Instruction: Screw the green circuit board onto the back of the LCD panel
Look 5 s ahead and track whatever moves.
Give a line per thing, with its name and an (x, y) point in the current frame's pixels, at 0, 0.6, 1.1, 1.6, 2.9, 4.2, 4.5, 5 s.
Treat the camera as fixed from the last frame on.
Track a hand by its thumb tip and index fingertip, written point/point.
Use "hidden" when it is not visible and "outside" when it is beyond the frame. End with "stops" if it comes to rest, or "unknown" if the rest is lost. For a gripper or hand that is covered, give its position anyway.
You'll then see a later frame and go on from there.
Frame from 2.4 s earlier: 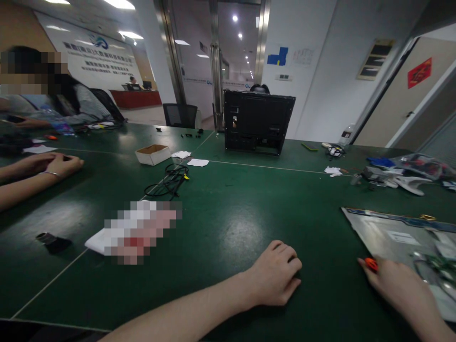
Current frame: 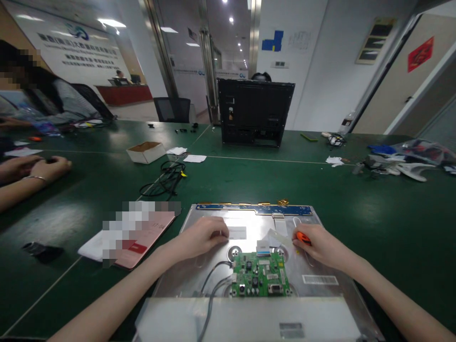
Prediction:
green circuit board: (259, 274) (259, 274) (259, 274) (259, 274) (260, 271) (261, 261) (263, 270) (263, 270)
orange and black screwdriver: (304, 238) (241, 229) (227, 264) (222, 274) (322, 249) (303, 275) (303, 263) (298, 258)
left hand: (225, 238)/(226, 243) (231, 234)/(234, 235) (229, 234)/(234, 236) (230, 234)/(234, 235) (230, 246)/(229, 246) (234, 251)/(237, 255) (237, 252)/(237, 256) (240, 258)/(240, 257)
right hand: (295, 239)/(296, 245) (241, 233)/(237, 233) (230, 266)/(228, 269) (221, 272)/(224, 277) (290, 279)/(274, 264) (292, 273)/(279, 266) (295, 286)/(278, 259) (288, 281)/(274, 253)

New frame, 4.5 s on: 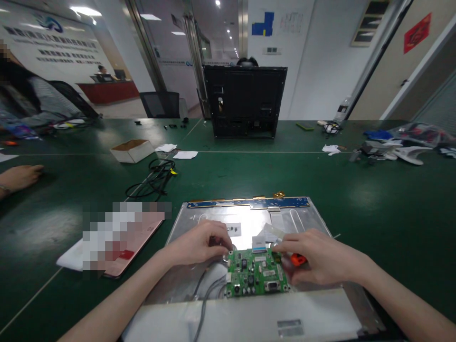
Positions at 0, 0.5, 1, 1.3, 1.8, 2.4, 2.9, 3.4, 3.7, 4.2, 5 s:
orange and black screwdriver: (301, 258) (295, 253) (344, 217) (311, 224) (307, 221) (312, 219) (274, 214) (274, 226) stops
left hand: (231, 252)/(231, 255) (234, 257)/(234, 256) (230, 247)/(230, 248) (231, 236)/(236, 213) (237, 228)/(242, 213) (234, 218)/(234, 219) (233, 230)/(230, 229) (235, 230)/(235, 234) (239, 240)/(235, 242) (239, 249)/(236, 248) (240, 243)/(239, 248)
right hand: (293, 282)/(274, 256) (285, 278)/(270, 249) (337, 198)/(324, 198) (310, 195)/(293, 213) (309, 195)/(293, 211) (313, 193)/(299, 210) (272, 186)/(261, 208) (271, 197)/(261, 218) (271, 196)/(262, 218) (271, 196)/(259, 217) (274, 193)/(262, 214)

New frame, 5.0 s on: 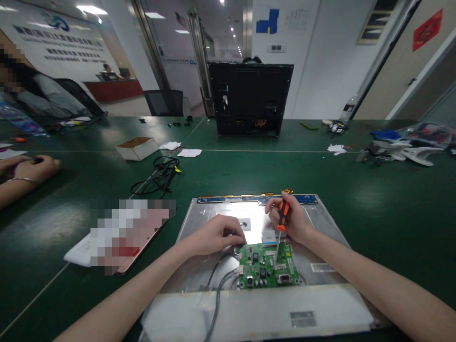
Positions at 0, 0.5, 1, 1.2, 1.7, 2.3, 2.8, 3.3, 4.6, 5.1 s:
orange and black screwdriver: (282, 222) (281, 223) (284, 218) (286, 216) (264, 223) (258, 226) (250, 225) stops
right hand: (281, 192)/(269, 213) (279, 193)/(268, 213) (282, 190)/(271, 210) (286, 184)/(278, 204) (238, 238)/(252, 230) (247, 246)/(251, 227) (245, 238)/(241, 222) (245, 239)/(238, 224) (246, 231)/(246, 223) (248, 231)/(247, 226)

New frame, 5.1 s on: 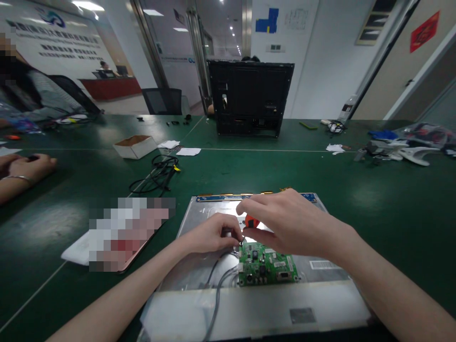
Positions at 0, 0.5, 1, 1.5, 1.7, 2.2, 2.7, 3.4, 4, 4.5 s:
right hand: (248, 229)/(247, 223) (255, 232)/(246, 228) (250, 229)/(243, 226) (247, 224)/(245, 220) (248, 228)/(246, 221) (243, 227)/(246, 222) (253, 228)/(246, 225) (247, 223)/(245, 216) (253, 230)/(250, 226) (257, 233)/(250, 231)

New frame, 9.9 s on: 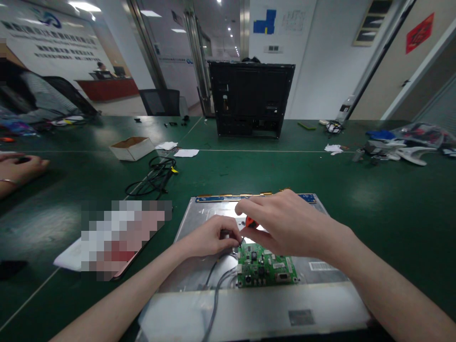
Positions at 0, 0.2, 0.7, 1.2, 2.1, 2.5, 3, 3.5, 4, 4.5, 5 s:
right hand: (246, 228)/(247, 225) (248, 232)/(247, 226) (245, 229)/(247, 225) (254, 234)/(248, 231) (244, 230)/(248, 227) (255, 236)/(249, 232) (250, 236)/(248, 227) (244, 231)/(247, 224) (251, 229)/(246, 225) (257, 235)/(250, 229) (250, 232)/(248, 226)

